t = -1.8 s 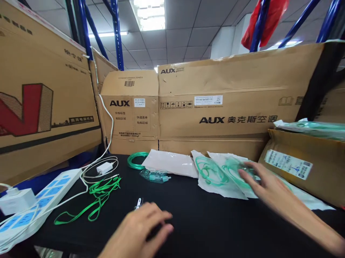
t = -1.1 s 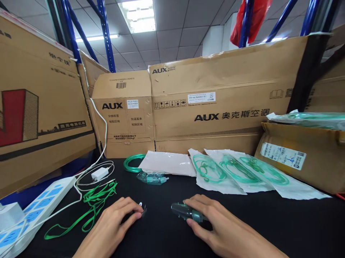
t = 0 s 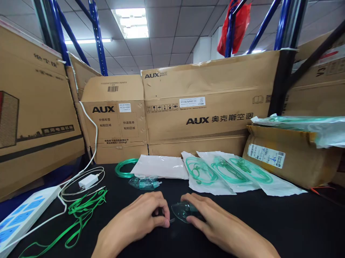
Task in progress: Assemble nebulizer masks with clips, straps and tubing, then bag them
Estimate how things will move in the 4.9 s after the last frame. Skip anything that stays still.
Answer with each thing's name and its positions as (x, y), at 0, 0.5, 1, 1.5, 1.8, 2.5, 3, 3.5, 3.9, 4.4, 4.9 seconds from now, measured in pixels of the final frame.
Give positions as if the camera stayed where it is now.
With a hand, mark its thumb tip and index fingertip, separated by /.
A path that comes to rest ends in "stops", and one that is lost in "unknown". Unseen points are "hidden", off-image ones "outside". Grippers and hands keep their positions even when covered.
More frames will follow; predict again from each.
clear green nebulizer mask: (184, 211) (184, 217) (184, 220) (185, 220) (182, 213) (183, 192) (184, 198) (187, 196) (189, 199) (187, 201) (182, 199)
metal nose clip: (171, 221) (175, 219) (176, 219) (175, 217) (171, 205) (172, 178) (178, 182) (183, 187) (184, 189) (185, 195) (183, 202)
left hand: (167, 221)/(170, 224) (171, 216)/(174, 220) (175, 218)/(176, 220) (174, 218)/(176, 218) (173, 209)/(171, 202) (172, 180)/(169, 185) (176, 183)/(176, 196) (181, 190)/(184, 186) (182, 189)/(185, 184) (181, 193)/(185, 187) (182, 205)/(183, 196)
right hand: (190, 218)/(182, 197) (188, 219)/(178, 204) (189, 220)/(177, 207) (189, 220)/(178, 205) (185, 214)/(175, 200) (181, 200)/(177, 184) (187, 182)/(178, 179) (184, 187)/(184, 184) (185, 188)/(184, 190) (186, 194)/(186, 201) (185, 201)/(184, 200)

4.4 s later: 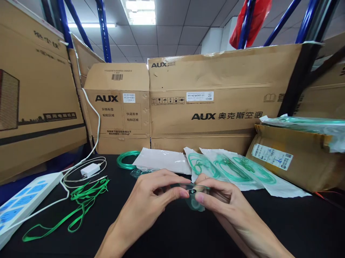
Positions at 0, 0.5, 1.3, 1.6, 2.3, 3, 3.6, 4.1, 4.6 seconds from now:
clear green nebulizer mask: (195, 197) (189, 195) (190, 201) (189, 200) (188, 202) (184, 199) (193, 204) stops
metal nose clip: (192, 191) (190, 198) (192, 203) (190, 202) (189, 204) (186, 201) (194, 209) (193, 212) (192, 211)
left hand: (188, 189)/(192, 183) (188, 201)/(190, 192) (190, 208)/(191, 204) (187, 205)/(189, 203) (184, 205)/(187, 204) (181, 198)/(182, 202) (187, 208)/(192, 198) (179, 197)/(189, 210) (187, 213)/(190, 212)
right hand: (195, 190)/(193, 197) (193, 198)/(192, 196) (199, 195)/(195, 203) (195, 195)/(192, 201) (196, 200)/(190, 204) (190, 198)/(186, 204) (193, 212)/(196, 212) (193, 214)/(193, 216) (193, 214)/(194, 215)

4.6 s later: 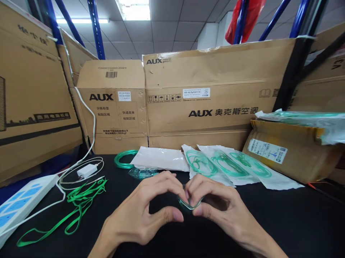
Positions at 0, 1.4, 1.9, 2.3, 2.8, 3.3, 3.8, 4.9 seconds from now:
clear green nebulizer mask: (190, 202) (188, 203) (185, 207) (186, 207) (198, 206) (209, 202) (214, 204) (205, 182)
metal nose clip: (190, 207) (180, 199) (177, 202) (178, 203) (189, 202) (202, 196) (201, 197) (200, 173)
green elastic strap: (82, 203) (82, 203) (86, 196) (93, 160) (177, 164) (167, 192) (171, 196) (171, 184)
left hand: (185, 210)/(189, 208) (144, 183)/(142, 188) (86, 201)/(84, 209) (110, 127)/(107, 131) (173, 149)/(169, 154) (159, 186)/(151, 190) (160, 201)/(166, 206) (183, 182)/(187, 185)
right hand: (191, 210)/(192, 211) (190, 212)/(180, 194) (185, 211)/(178, 196) (186, 213)/(178, 196) (198, 211)/(188, 194) (201, 201)/(193, 186) (175, 225)/(166, 216) (198, 177)/(194, 168)

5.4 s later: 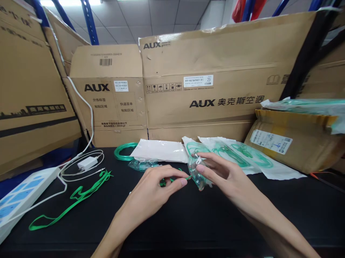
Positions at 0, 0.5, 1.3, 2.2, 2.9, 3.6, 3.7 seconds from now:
clear green nebulizer mask: (200, 172) (196, 176) (192, 175) (186, 169) (180, 166) (189, 169) (190, 172)
metal nose clip: (198, 161) (193, 166) (189, 165) (182, 156) (177, 153) (183, 160) (184, 163)
green elastic strap: (171, 181) (172, 182) (172, 183) (171, 180) (177, 175) (173, 191) (168, 191)
left hand: (187, 179)/(192, 180) (188, 181)/(193, 183) (188, 185)/(192, 190) (189, 176)/(188, 169) (180, 173)/(184, 169) (177, 169)/(182, 162) (168, 172)/(174, 167)
right hand: (195, 164)/(191, 154) (191, 169)/(186, 158) (188, 171)/(183, 159) (192, 171)/(189, 175) (204, 162)/(200, 166) (187, 179)/(184, 159) (188, 181)/(186, 167)

